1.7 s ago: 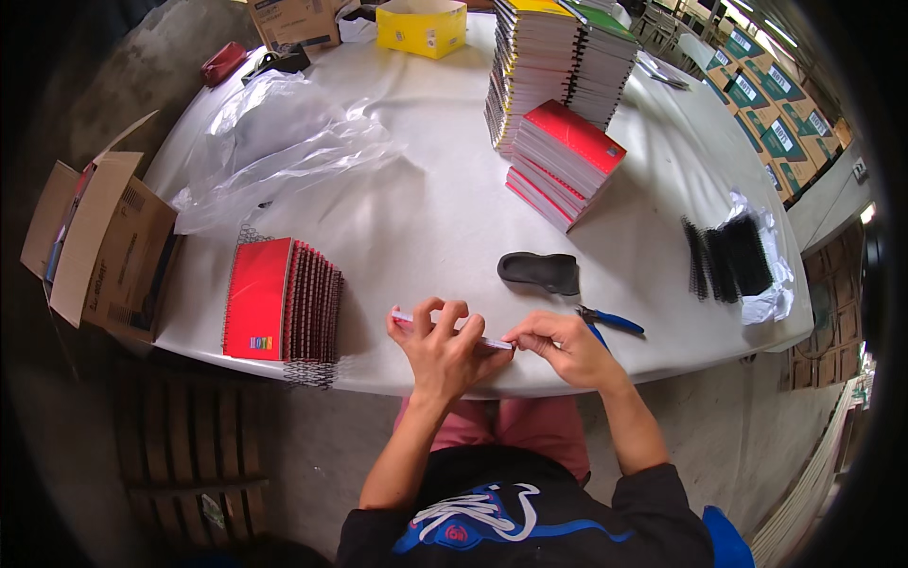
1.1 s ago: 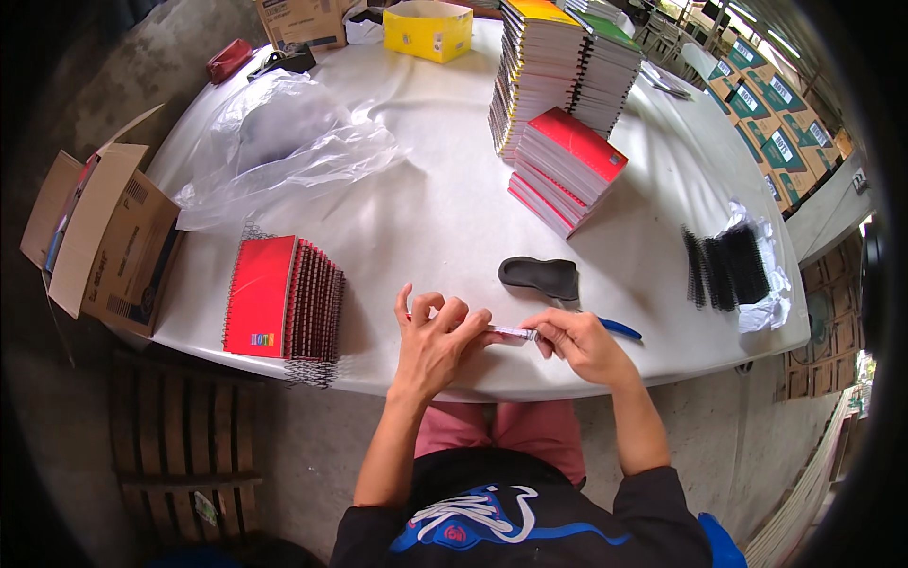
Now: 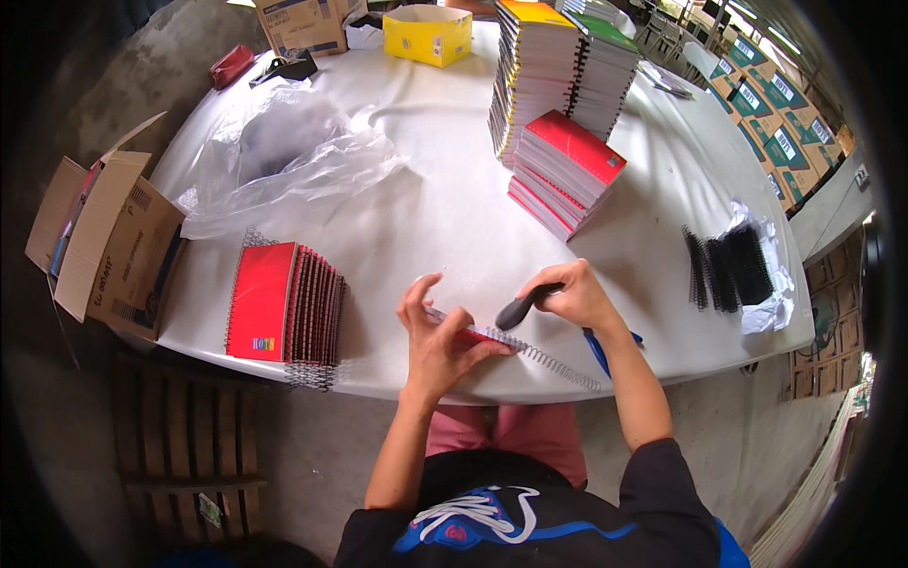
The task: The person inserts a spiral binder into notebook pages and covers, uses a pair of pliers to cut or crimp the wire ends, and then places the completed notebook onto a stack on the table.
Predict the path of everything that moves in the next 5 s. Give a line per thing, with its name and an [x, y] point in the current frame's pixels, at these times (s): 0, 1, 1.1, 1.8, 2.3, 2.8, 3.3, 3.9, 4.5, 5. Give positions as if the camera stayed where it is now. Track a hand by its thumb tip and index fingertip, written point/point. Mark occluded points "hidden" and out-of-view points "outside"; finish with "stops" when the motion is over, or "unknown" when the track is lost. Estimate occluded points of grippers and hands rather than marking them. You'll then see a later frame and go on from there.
red notebook: [471, 337] [478, 341] [480, 342] [493, 324] [468, 311] [458, 311] [379, 347] [265, 298] stops
red notebook: [575, 146] [575, 146] [575, 146] [575, 146] [575, 146] [575, 146] [575, 146] [575, 146] [575, 146] [595, 150]
black rubber pad: [524, 305] [471, 333] [477, 300] [547, 275] stops
blue-handled pliers: [600, 346] [600, 346] [600, 346] [594, 350] [506, 358] [562, 336] [622, 328] stops
black spiral coil: [546, 361] [511, 350] [497, 342] [502, 306] [488, 292] [462, 286] [379, 305] [286, 282] [291, 295] [297, 308]
left hand: [505, 348]/[467, 330] [494, 349]/[430, 307] [496, 351]/[430, 305] [470, 326]/[430, 291] [467, 329]/[403, 296] [425, 319]/[387, 294] [309, 390]/[281, 379] [223, 354]/[222, 322] [235, 360]/[237, 317] [394, 331]/[384, 291]
right hand: [540, 306]/[524, 295] [494, 319]/[473, 313] [497, 304]/[478, 293] [596, 368]/[606, 340] [502, 379]/[499, 342] [556, 350]/[558, 312] [465, 326]/[469, 254] [222, 343]/[182, 325] [262, 251]/[271, 229] [615, 146]/[625, 141]

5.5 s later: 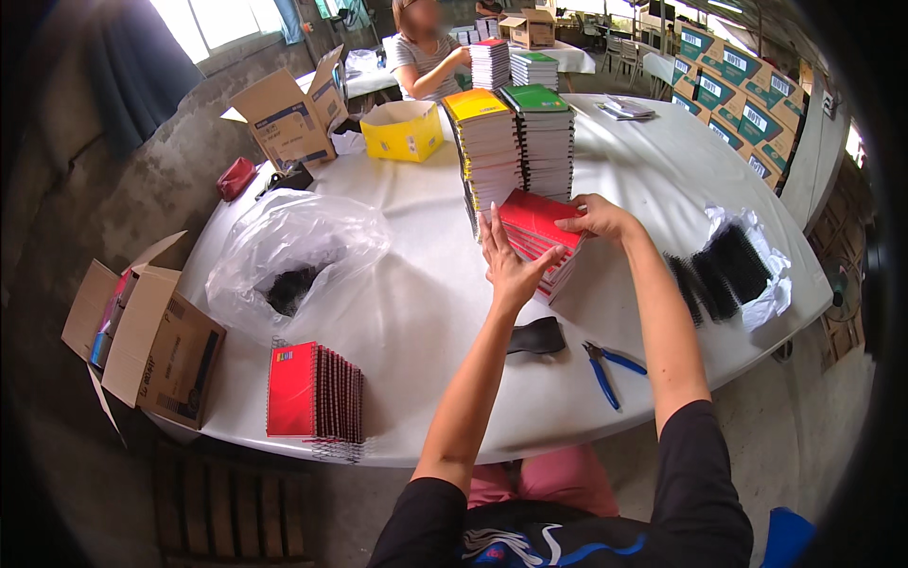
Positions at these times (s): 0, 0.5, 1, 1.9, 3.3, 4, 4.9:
red notebook: [542, 222] [542, 209] [462, 401] [463, 403] [474, 404] [462, 398] [478, 402]
black rubber pad: [535, 337] [535, 337] [535, 337] [535, 337] [538, 334] [498, 384] [494, 363]
black spiral coil: hidden hidden [686, 276] [534, 388] [550, 409] [521, 413] [487, 391]
left hand: [563, 252]/[487, 208] [527, 246]/[471, 235] [465, 409]/[477, 397] [510, 402]/[487, 399] [511, 407]/[471, 398] [495, 407]/[455, 388] [465, 395]/[435, 383]
right hand: [556, 227]/[560, 215] [557, 227]/[581, 200] [690, 283]/[690, 270] [534, 391]/[528, 384] [540, 349]/[526, 337] [520, 381]/[498, 376] [546, 360]/[547, 316]

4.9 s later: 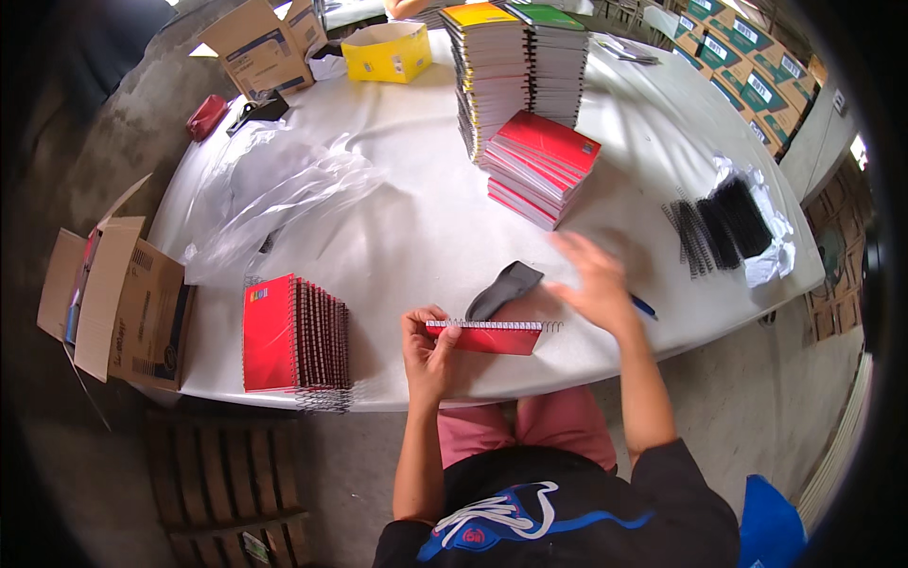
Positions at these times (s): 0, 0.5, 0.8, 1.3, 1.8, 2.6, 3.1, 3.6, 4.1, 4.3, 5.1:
red notebook: [484, 338] [486, 320] [486, 326] [460, 321] [334, 336] [266, 336] stops
red notebook: [552, 142] [552, 142] [552, 142] [552, 142] [552, 142] [552, 142] [571, 137] [458, 352] [465, 357] [453, 353] [462, 344]
blue-handled pliers: [638, 304] [553, 356] [519, 370] [587, 325] [616, 315] stops
black spiral coil: [494, 325] [495, 310] [498, 310] [463, 294] [299, 301] [240, 333] [240, 324] stops
black spiral coil: hidden hidden hidden hidden hidden hidden hidden [687, 221] [691, 224] [562, 317] [528, 346]
left hand: [468, 329]/[434, 315] [482, 332]/[405, 303] [475, 338]/[407, 309] [422, 332]/[372, 309] [297, 413]/[276, 405] [250, 362]/[249, 349] [293, 425]/[250, 405] [456, 356]/[459, 343] [514, 345]/[475, 346] [508, 347]/[479, 343] [514, 352]/[487, 337]
right hand: [555, 293]/[557, 245] [550, 367]/[551, 330] [509, 385]/[505, 347] [585, 334]/[586, 306] [405, 294]/[385, 242] [499, 166]/[506, 120] [600, 154]/[615, 156] [681, 232]/[694, 216] [693, 213]/[680, 179] [573, 315]/[556, 295] [528, 345]/[514, 340]

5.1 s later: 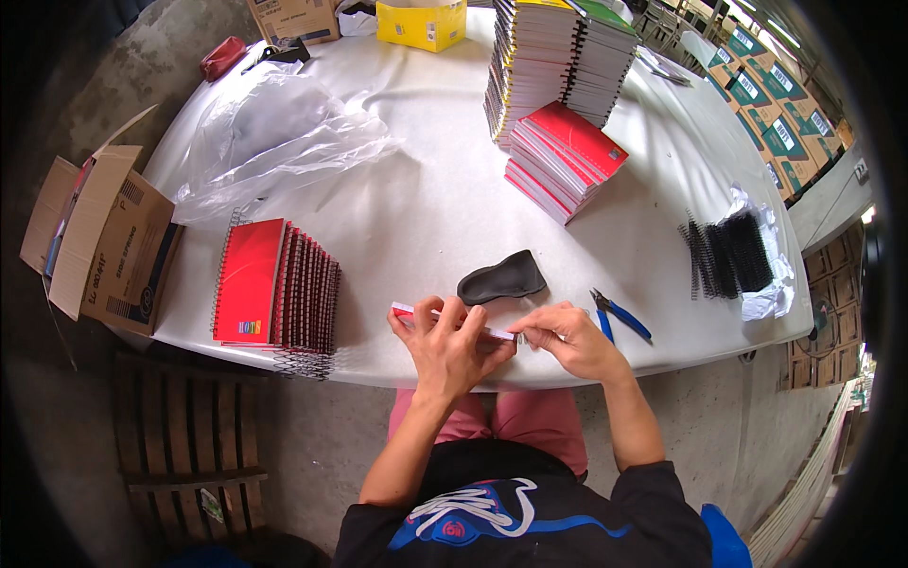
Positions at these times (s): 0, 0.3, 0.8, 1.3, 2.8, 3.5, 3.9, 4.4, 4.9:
red notebook: [453, 324] [457, 329] [467, 334] [461, 336] [482, 330] [497, 309] [486, 315] [397, 332] [229, 231]
black rubber pad: [502, 278] [502, 278] [492, 277] [531, 353] [509, 278] stops
blue-handled pliers: [613, 314] [613, 314] [613, 314] [613, 314] [613, 314] [529, 360] [540, 352] [614, 318] [614, 318]
black spiral coil: [524, 337] [538, 340] [555, 363] [565, 364] [499, 313] [514, 292] [499, 295] [406, 289] hidden
left hand: [506, 340]/[481, 321] [504, 338]/[475, 307] [505, 348]/[469, 314] [501, 346]/[462, 327] [460, 314]/[439, 301] [487, 331]/[479, 313] [461, 325]/[440, 306] [320, 367]/[297, 339] [201, 363]/[197, 326]
right hand: [524, 335]/[509, 328] [526, 332]/[519, 307] [526, 284]/[504, 265] [539, 335]/[530, 327] [584, 312]/[610, 265] [522, 379]/[519, 340] [543, 363]/[531, 336] [463, 325]/[481, 249] [203, 239]/[167, 211]

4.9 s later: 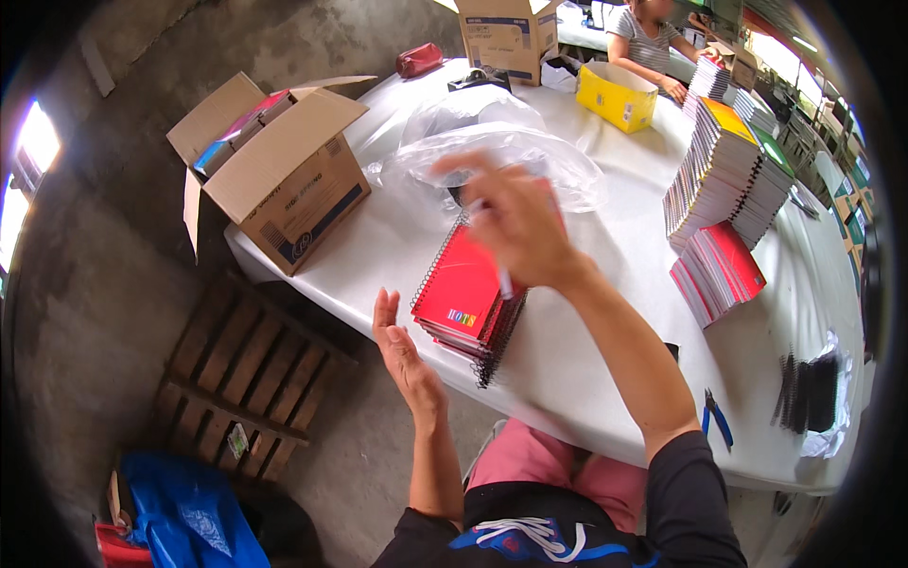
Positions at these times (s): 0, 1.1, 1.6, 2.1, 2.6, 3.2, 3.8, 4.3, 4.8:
red notebook: [519, 234] [461, 282] stops
red notebook: [738, 257] [738, 257] [733, 261] [652, 347] [587, 393] [596, 383] [601, 379] [602, 382] [603, 392]
black rubber pad: [671, 352] [671, 352] [671, 352] [671, 352] [671, 352] [671, 352] [671, 352] [671, 352] [700, 377]
black spiral coil: hidden hidden hidden hidden [793, 365] [668, 404] [663, 410] [656, 410] [664, 427]
left hand: [389, 328]/[383, 293] [373, 306]/[415, 274] [355, 405]/[337, 355] [629, 350]/[629, 332] [609, 411]/[597, 389] [628, 403]/[614, 386] [634, 406]/[621, 383] [629, 410]/[617, 378] [626, 413]/[600, 388]
right hand: [465, 225]/[440, 185] [504, 235]/[502, 220] [745, 272]/[762, 261] [680, 389]/[704, 364] [802, 378]/[803, 367] [667, 405]/[662, 391] [647, 411]/[647, 397] [654, 408]/[648, 397] [670, 384]/[668, 369]

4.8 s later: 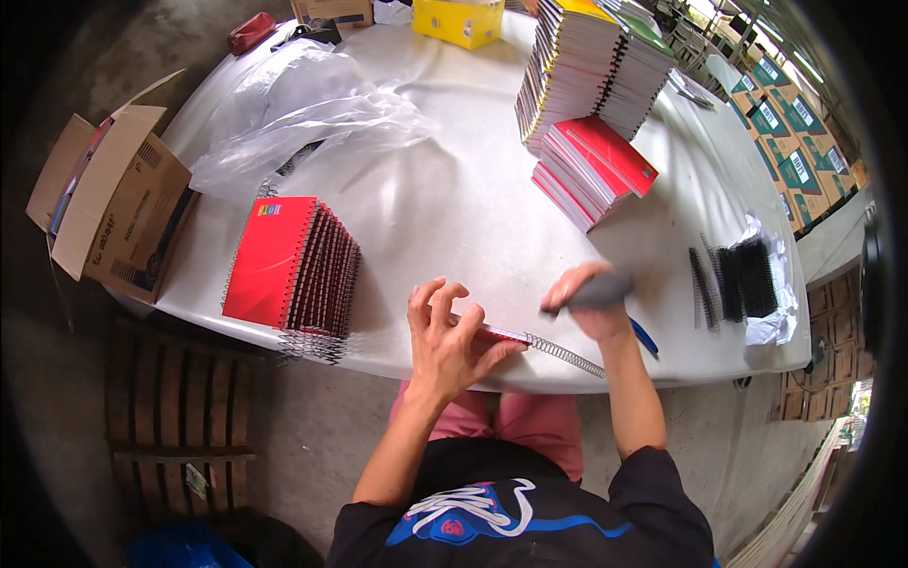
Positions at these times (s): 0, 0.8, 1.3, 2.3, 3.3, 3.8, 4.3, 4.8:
red notebook: [478, 332] [486, 325] [490, 323] [510, 301] [476, 294] [249, 281] [260, 265] [261, 264]
black rubber pad: [593, 293] [509, 291] [520, 288] [533, 287] stops
blue-handled pliers: [640, 334] [640, 334] [640, 334] [606, 338] [624, 326] [622, 340] stops
black spiral coil: [566, 355] [535, 339] [513, 324] [521, 286] [488, 258] [261, 236] [252, 234] [242, 238]
left hand: [516, 348]/[474, 328] [503, 338]/[466, 307] [505, 334]/[444, 284] [487, 307]/[424, 257] [415, 299]/[395, 270] [219, 351]/[187, 315] [223, 290]/[238, 275] [214, 298]/[229, 278]
right hand: [559, 306]/[551, 289] [534, 307]/[512, 292] [518, 292]/[497, 280] [587, 357]/[595, 325] [602, 328]/[616, 304] [344, 203]/[350, 164] [296, 179]/[302, 187] [301, 219]/[306, 193]

